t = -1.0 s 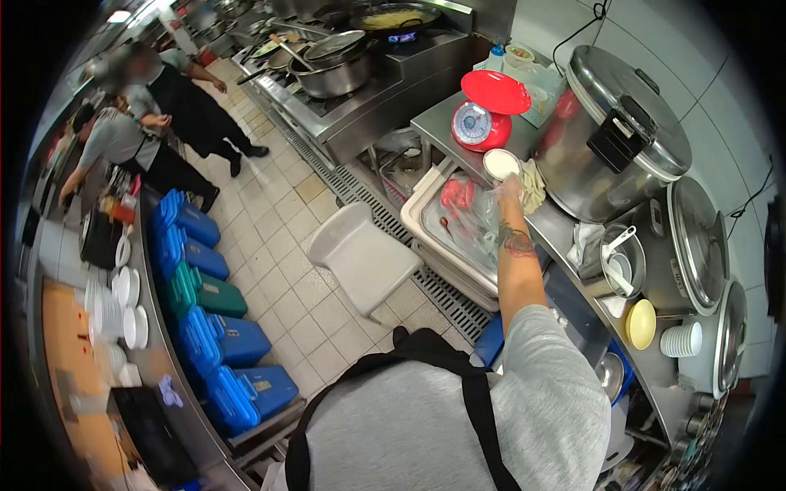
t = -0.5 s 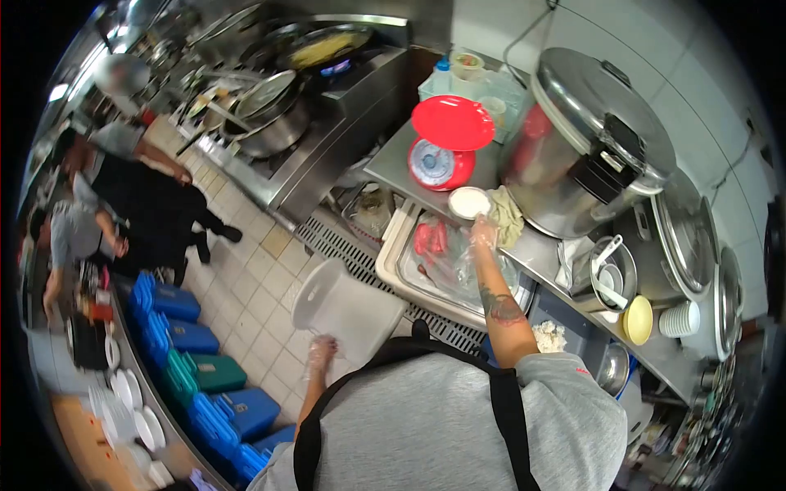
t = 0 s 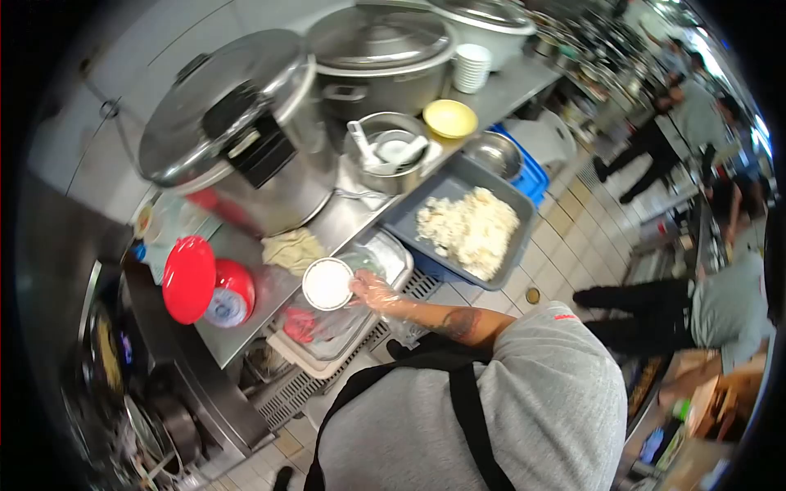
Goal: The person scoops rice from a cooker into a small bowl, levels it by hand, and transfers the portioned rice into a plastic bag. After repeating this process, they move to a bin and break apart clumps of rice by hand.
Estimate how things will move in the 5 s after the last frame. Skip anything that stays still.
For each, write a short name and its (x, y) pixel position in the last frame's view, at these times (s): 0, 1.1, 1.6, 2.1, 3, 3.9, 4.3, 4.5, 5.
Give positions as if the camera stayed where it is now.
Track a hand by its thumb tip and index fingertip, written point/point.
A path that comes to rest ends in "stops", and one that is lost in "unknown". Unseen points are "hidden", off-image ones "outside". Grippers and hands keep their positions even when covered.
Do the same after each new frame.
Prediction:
small white bowl of rice: (328, 284) (663, 248) (688, 233) (706, 244) hidden hidden hidden hidden hidden
left hand: (330, 397)/(337, 401) (520, 234)/(519, 241) (583, 157)/(581, 163) (587, 168)/(586, 173) (592, 229)/(590, 231) (585, 313)/(584, 317) (591, 322)/(591, 325) (559, 347)/(560, 351) (444, 362)/(442, 364)
right hand: (349, 286)/(351, 284) (664, 261)/(661, 260) (688, 239)/(684, 239) (708, 256)/(706, 255) (674, 181)/(667, 181) (575, 209)/(567, 213) (518, 242)/(496, 229) (497, 254)/(471, 239) (467, 259)/(450, 249)

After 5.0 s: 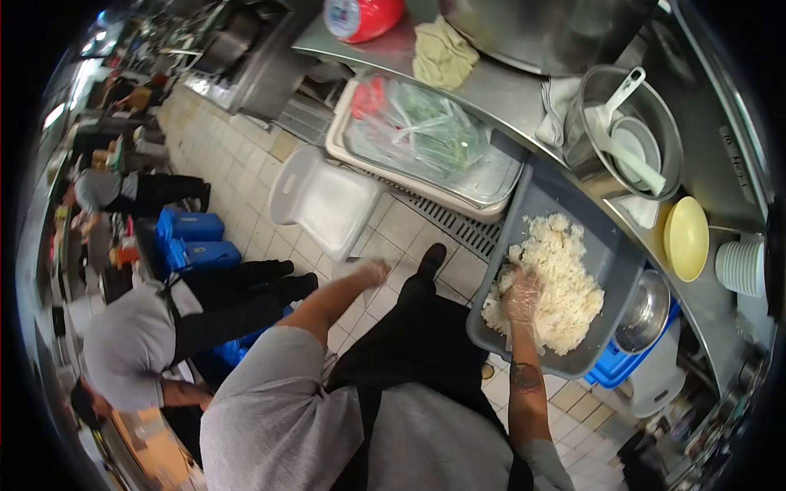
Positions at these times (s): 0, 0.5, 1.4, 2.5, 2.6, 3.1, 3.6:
white plastic chair: (325, 205) (329, 198) (410, 229) hidden hidden hidden hidden
clumped cooked white rice: (549, 285) (550, 282) (551, 289) (567, 292) (571, 292) (573, 291) (559, 297)
left hand: (381, 279)/(379, 278) (371, 227)/(373, 220) (448, 259)/(449, 257) (574, 301)/(591, 293) (575, 302)/(591, 297) (587, 290)/(604, 289) (573, 303)/(583, 302)
right hand: (508, 291)/(519, 266) (511, 286)/(519, 267) (525, 291)/(546, 274) (574, 305)/(585, 310) (573, 300)/(586, 308) (570, 301)/(590, 312) (562, 307)/(571, 312)

